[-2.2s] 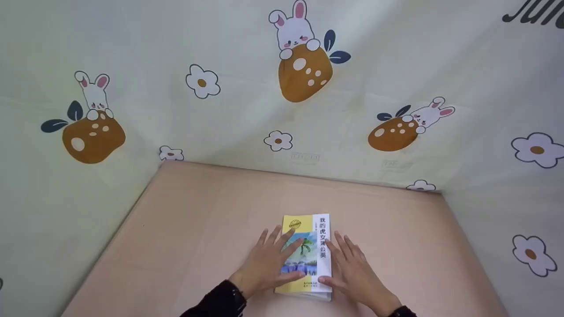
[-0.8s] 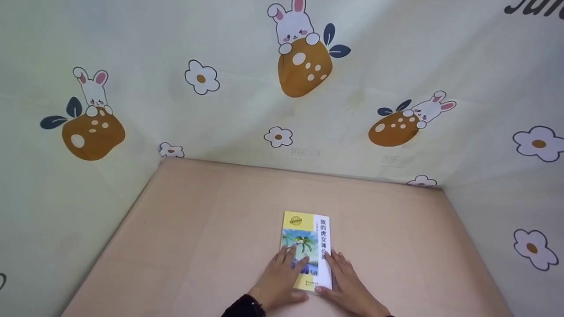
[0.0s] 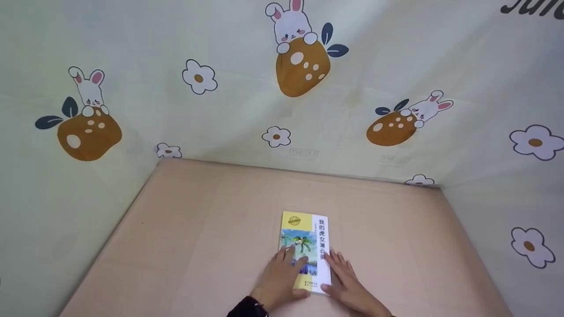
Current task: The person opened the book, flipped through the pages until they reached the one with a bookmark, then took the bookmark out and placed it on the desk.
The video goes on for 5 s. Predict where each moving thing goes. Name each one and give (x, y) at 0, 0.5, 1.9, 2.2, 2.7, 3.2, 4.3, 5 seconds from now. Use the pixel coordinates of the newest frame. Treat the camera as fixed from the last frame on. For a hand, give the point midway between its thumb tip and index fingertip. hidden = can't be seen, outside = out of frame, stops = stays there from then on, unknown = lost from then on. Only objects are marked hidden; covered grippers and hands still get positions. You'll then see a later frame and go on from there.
paperback book with yellow and white cover: (305, 252) (305, 252) (304, 250) (304, 249) (303, 249) (297, 248) (288, 248) (287, 249)
left hand: (305, 279) (304, 277) (300, 268) (299, 264) (299, 260) (280, 260) (302, 276) (302, 278)

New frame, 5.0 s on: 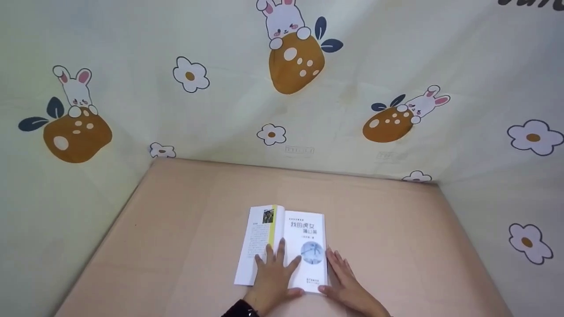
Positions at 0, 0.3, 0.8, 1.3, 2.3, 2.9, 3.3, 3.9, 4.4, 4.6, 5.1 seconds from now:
left hand: (299, 278) (299, 279) (299, 279) (299, 279) (292, 279) (286, 269) (278, 253) (267, 254) (258, 260) (249, 265) (239, 275)

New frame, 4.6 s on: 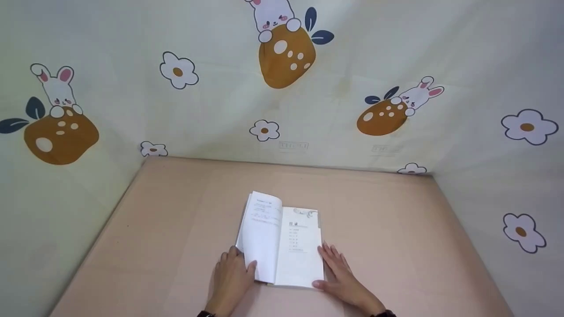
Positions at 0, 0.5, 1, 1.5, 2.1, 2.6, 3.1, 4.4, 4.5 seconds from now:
left hand: (245, 263) (235, 273) (236, 261) (263, 254) (269, 259) (288, 270) (290, 273) stops

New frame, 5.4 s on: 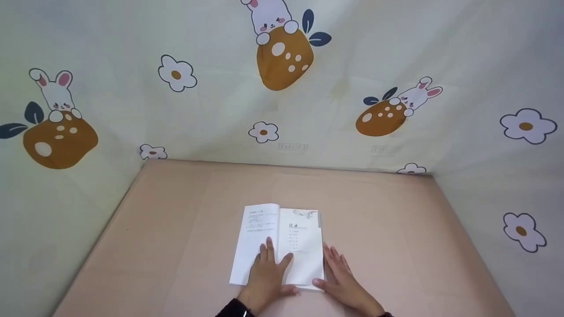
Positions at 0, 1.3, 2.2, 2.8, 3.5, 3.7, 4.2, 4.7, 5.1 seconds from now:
left hand: (291, 276) (276, 267) (261, 271) (255, 272) (253, 254) (256, 254) (275, 263) (273, 270) (272, 267)

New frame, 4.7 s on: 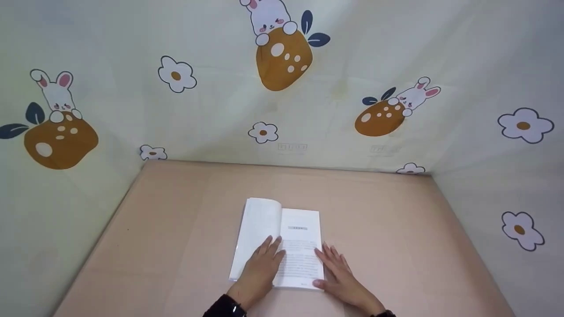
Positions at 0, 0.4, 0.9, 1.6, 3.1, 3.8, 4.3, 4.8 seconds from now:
left hand: (272, 269) (272, 266) (283, 265) (287, 274) stops

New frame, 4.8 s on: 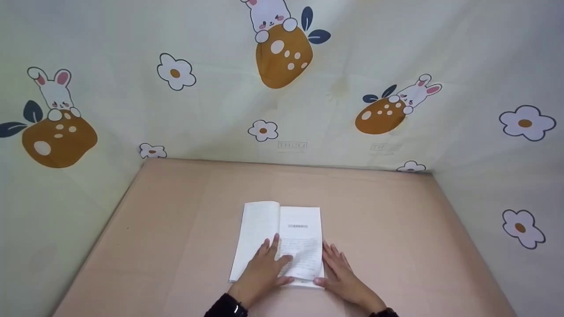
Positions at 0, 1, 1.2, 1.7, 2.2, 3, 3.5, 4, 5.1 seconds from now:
left hand: (288, 271) (271, 255) (265, 257) (254, 258) (245, 252) (269, 259) (276, 268) (272, 270) (287, 276)

